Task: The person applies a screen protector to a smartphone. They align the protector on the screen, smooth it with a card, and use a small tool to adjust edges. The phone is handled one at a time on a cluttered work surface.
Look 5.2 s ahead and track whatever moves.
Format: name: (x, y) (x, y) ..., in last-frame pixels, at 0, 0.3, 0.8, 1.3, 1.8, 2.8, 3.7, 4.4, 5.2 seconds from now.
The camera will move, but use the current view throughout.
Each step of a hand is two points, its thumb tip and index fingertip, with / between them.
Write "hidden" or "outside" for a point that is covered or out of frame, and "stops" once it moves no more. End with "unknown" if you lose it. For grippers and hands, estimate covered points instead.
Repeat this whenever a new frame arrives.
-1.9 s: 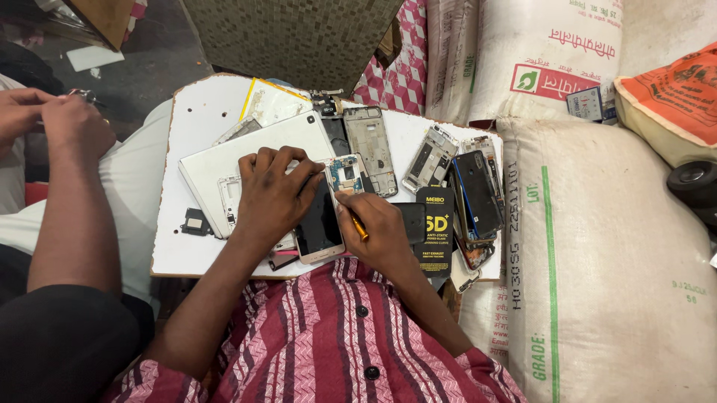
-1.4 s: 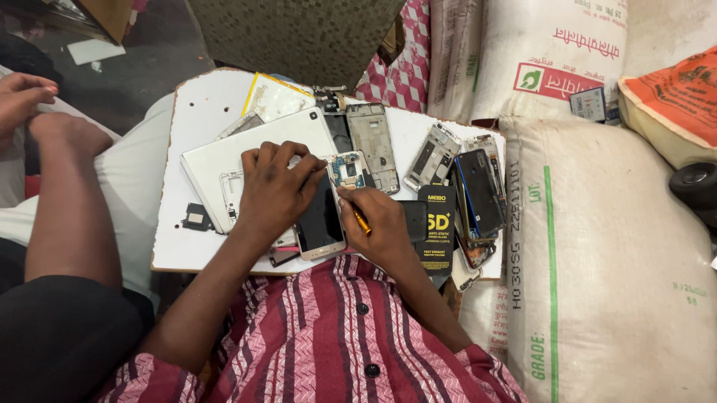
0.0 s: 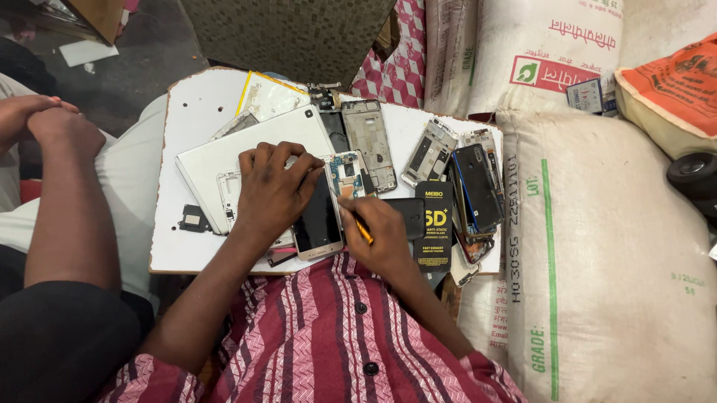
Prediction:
orange precision screwdriver: (362, 229) (359, 209) (355, 202) (356, 201) (359, 200) (367, 209) (361, 215) (358, 218) (361, 228)
left hand: (319, 175)/(317, 165) (319, 175)/(316, 166) (317, 172)/(314, 162) (316, 171)/(314, 162) (320, 173)/(316, 162) (317, 175)/(321, 162) (307, 177)/(320, 162) stops
right hand: (345, 211)/(342, 199) (341, 193)/(340, 182) (339, 185)/(337, 175) (339, 183)/(338, 173) (338, 177)/(334, 170) (347, 189)/(345, 179) (341, 194)/(340, 185) (340, 200)/(339, 192) (341, 206)/(340, 197)

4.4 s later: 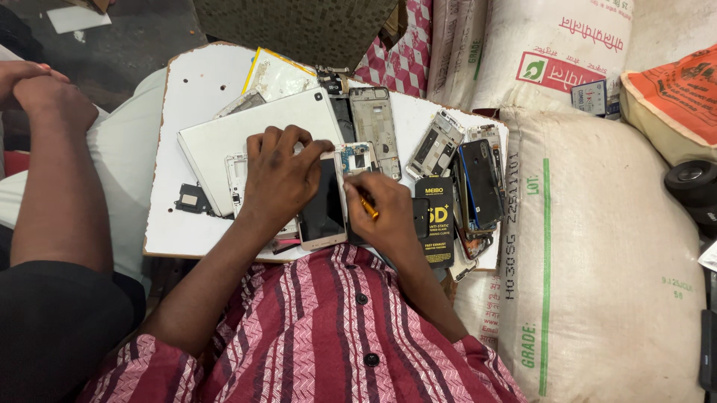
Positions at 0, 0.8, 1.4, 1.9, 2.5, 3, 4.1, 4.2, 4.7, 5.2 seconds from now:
orange precision screwdriver: (366, 205) (368, 216) (370, 229) (368, 228) (372, 243) (375, 250) (374, 252) (374, 241) (371, 235) (371, 227)
right hand: (348, 186)/(348, 177) (349, 193)/(349, 183) (352, 209)/(352, 201) (350, 211)/(350, 200) (353, 223)/(354, 217) (352, 229)/(355, 223) (354, 234)/(356, 228) (353, 219)/(353, 212) (350, 214)/(352, 208) (349, 207)/(351, 199)

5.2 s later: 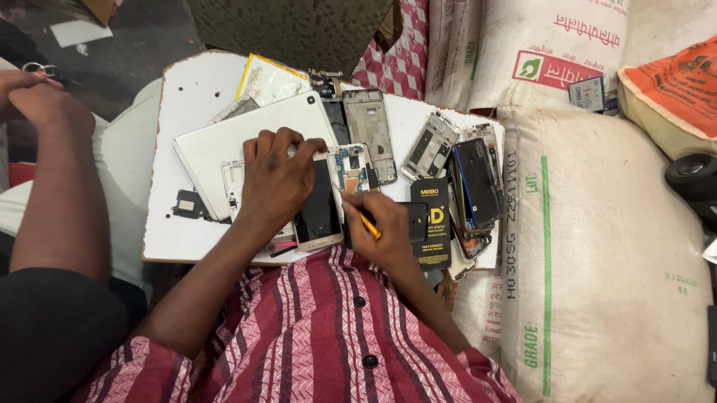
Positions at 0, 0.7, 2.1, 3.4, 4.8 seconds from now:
orange precision screwdriver: (367, 224) (369, 223) (380, 225) (375, 240) (375, 248)
left hand: (306, 162)/(320, 145) (307, 160)/(319, 144) (311, 158)/(323, 144) (337, 174)/(316, 145) (336, 169)/(317, 143)
right hand: (346, 204)/(347, 196) (347, 204)/(348, 196) (364, 217)/(367, 208) (350, 220)/(353, 213) (349, 229)/(354, 225)

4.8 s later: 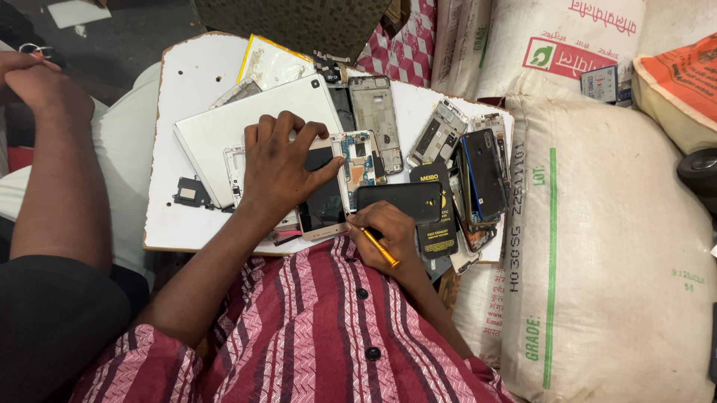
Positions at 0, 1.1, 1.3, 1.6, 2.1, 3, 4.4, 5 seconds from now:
orange precision screwdriver: (378, 245) (382, 244) (381, 235) (382, 254) (382, 250) (377, 209) (378, 212) (382, 228)
left hand: (340, 163)/(320, 137) (340, 163)/(321, 136) (340, 162)/(321, 137) (340, 162)/(320, 137) (339, 162)/(321, 137) (327, 144)/(321, 133) (320, 141)/(320, 134) (332, 145)/(320, 133)
right hand: (351, 225)/(357, 221) (352, 227)/(359, 226) (350, 217)/(356, 214) (351, 234)/(357, 232) (348, 228)/(357, 225) (342, 194)/(349, 191) (339, 198)/(348, 193) (344, 214)/(352, 211)

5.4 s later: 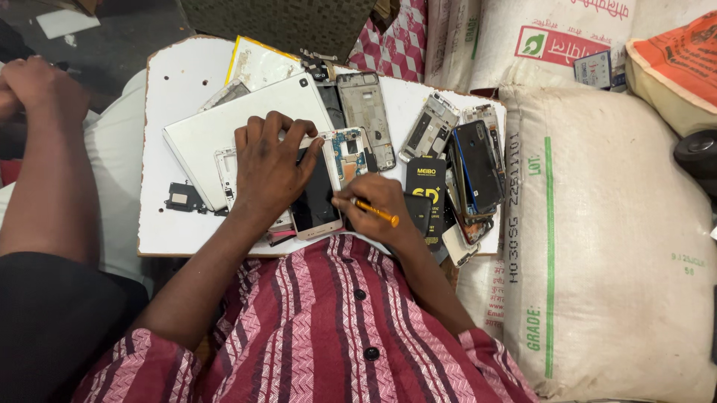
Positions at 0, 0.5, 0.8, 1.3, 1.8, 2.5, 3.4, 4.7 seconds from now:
orange precision screwdriver: (374, 210) (379, 229) (375, 222) (375, 219) (394, 225) (378, 234) stops
right hand: (335, 203)/(344, 200) (337, 217)/(347, 215) (337, 210)/(344, 208) (333, 210)/(343, 206) (364, 212)/(358, 198) (359, 224)/(362, 213) (363, 224)/(364, 216) (366, 224)/(364, 219)

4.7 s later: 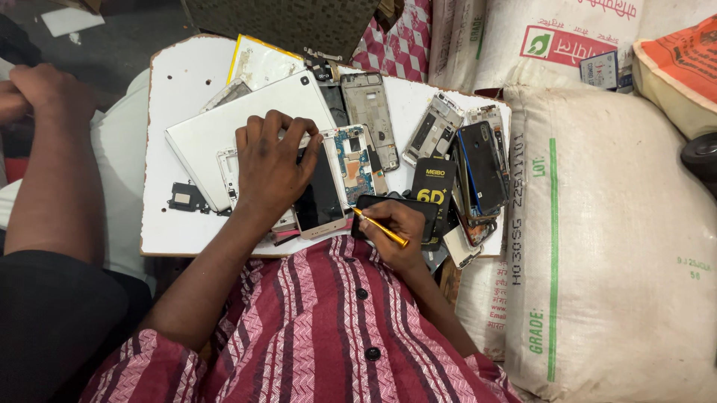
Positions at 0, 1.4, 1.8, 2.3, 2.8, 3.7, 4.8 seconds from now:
orange precision screwdriver: (383, 228) (427, 333) (421, 313) (404, 252) (400, 235) (388, 202) (378, 190)
gold smartphone with black screen: (317, 189) (372, 294) (364, 276) (336, 214) (333, 204) stops
left hand: (320, 139)/(310, 132) (377, 254)/(370, 247) (370, 233)/(364, 226) (342, 162)/(332, 155) (339, 152)/(330, 145) (341, 153)/(333, 145) (336, 150)/(332, 142)
right hand: (367, 222)/(366, 217) (413, 327)/(414, 325) (404, 305)/(409, 302) (384, 241)/(388, 241) (378, 224)/(379, 223) (366, 190)/(368, 188) (352, 179)/(353, 175)

